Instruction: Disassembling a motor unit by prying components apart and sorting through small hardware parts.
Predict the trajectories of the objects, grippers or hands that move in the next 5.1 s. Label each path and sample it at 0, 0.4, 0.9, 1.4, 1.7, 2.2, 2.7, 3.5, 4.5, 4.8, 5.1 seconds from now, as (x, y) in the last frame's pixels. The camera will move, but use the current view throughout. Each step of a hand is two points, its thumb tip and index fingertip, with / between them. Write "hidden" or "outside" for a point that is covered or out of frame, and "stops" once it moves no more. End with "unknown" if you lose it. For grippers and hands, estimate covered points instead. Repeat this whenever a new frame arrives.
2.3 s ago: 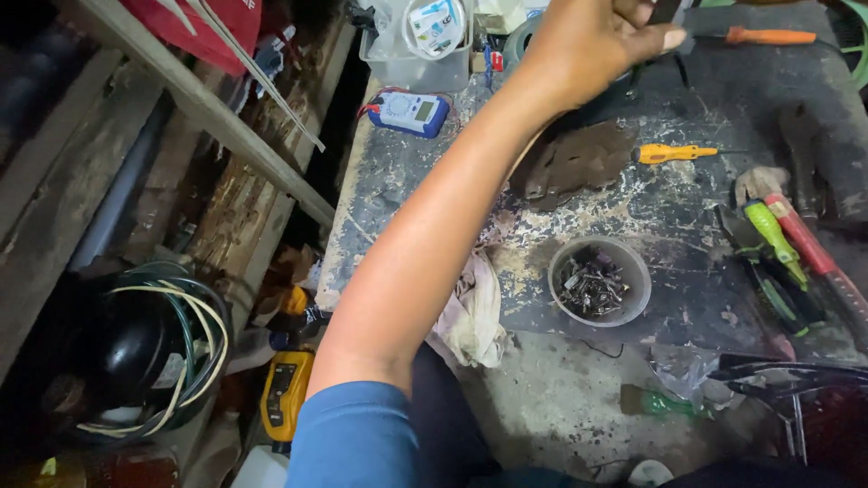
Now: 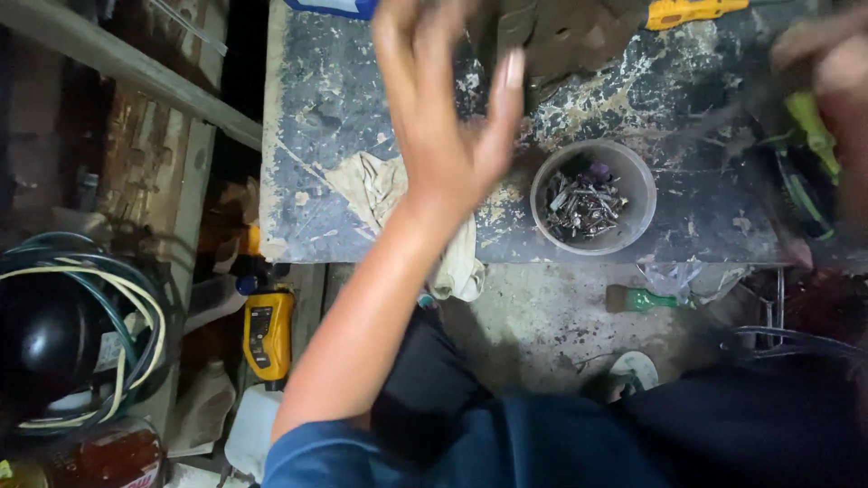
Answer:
black-handled screwdriver: hidden (673, 208) (663, 199) (666, 196) (673, 207) (672, 199) (675, 196) (669, 197) (671, 217) (679, 190) (680, 186)
left hand: (515, 85)/(487, 28) (549, 176)/(566, 150) stops
right hand: (787, 96)/(757, 69) (661, 214)/(665, 195) (646, 206)/(666, 209) (654, 205)/(663, 196) (656, 213)/(647, 207) (661, 201)/(659, 198) (660, 201)/(673, 205) (656, 204)/(658, 208) (654, 218)/(645, 208) (662, 201)/(662, 199) (668, 202)/(680, 194)

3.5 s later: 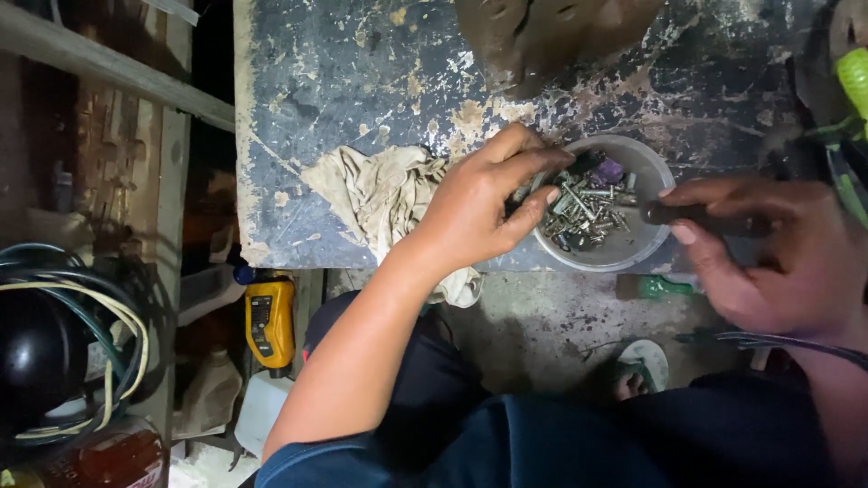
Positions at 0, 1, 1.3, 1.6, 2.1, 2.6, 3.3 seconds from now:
black-handled screwdriver: (689, 216) (690, 238) (701, 207) (703, 203) (712, 200) (716, 194) (719, 205)
right hand: (673, 224)/(674, 226) (669, 239)/(659, 225) (680, 220)/(680, 216) (686, 221)/(702, 212) (701, 212)/(727, 204) (709, 202)/(750, 196) (707, 202)/(734, 178)

